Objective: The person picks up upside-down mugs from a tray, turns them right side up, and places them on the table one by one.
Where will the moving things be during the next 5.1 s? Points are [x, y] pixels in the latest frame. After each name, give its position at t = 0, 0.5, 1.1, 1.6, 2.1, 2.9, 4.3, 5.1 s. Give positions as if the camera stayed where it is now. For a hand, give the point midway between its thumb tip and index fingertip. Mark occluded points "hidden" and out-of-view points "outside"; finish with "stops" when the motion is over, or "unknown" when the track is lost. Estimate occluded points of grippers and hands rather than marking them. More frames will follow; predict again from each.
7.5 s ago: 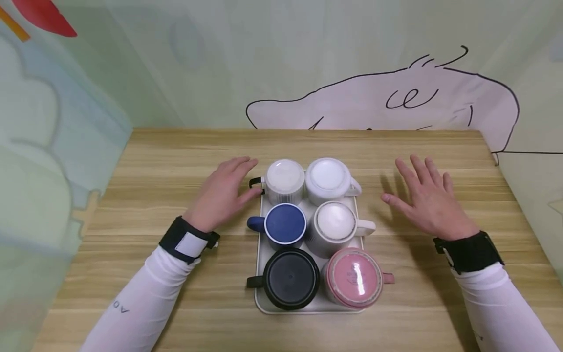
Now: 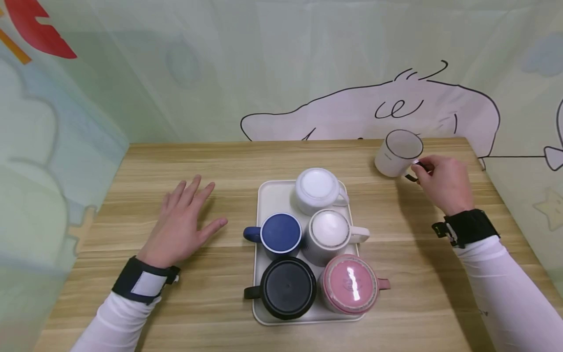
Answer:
blue mug: [281, 237] [281, 237] [281, 237] [281, 237] [281, 237] [281, 237] [281, 236] [273, 228]
right hand: [401, 167] [403, 168] [402, 171] [400, 170] [402, 167] [383, 176] [367, 203] [365, 204]

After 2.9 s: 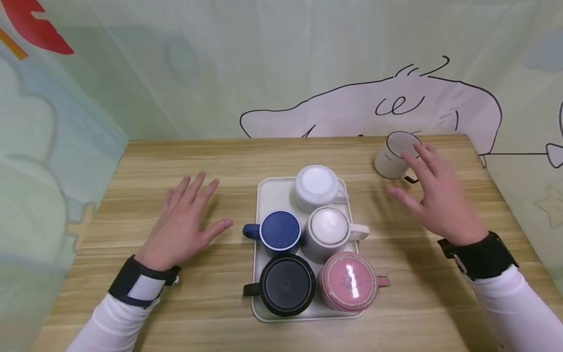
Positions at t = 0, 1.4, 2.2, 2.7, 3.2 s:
blue mug: [281, 234] [281, 234] [273, 226] [269, 207] [275, 178]
left hand: [216, 202] [250, 230] [242, 223] [232, 209] [235, 185]
right hand: [383, 173] [367, 200] [365, 202] [366, 193] [353, 184]

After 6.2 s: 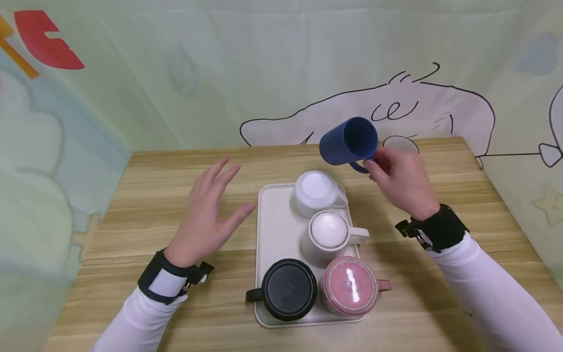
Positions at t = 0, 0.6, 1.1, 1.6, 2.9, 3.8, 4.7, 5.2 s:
blue mug: [348, 141] [351, 154] [353, 158] stops
left hand: [237, 186] [221, 206] [214, 213] unknown
right hand: [353, 162] [354, 169] [357, 172] [358, 172] [355, 173] [359, 170] [367, 208] unknown

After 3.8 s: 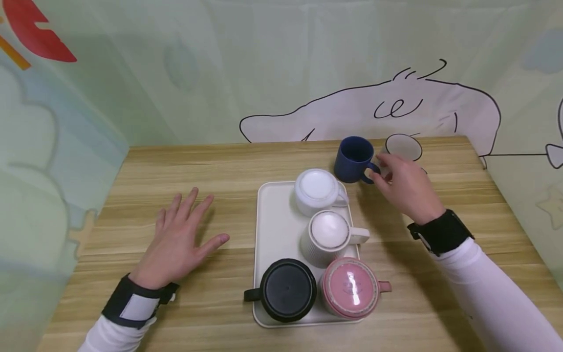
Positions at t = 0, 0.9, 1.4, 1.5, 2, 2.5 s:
black mug: [289, 289] [289, 289] [289, 289] [288, 289] [289, 286] [277, 259]
left hand: [211, 216] [241, 257] [249, 295] [250, 298] [251, 293] [237, 268]
right hand: [361, 169] [369, 207] unknown

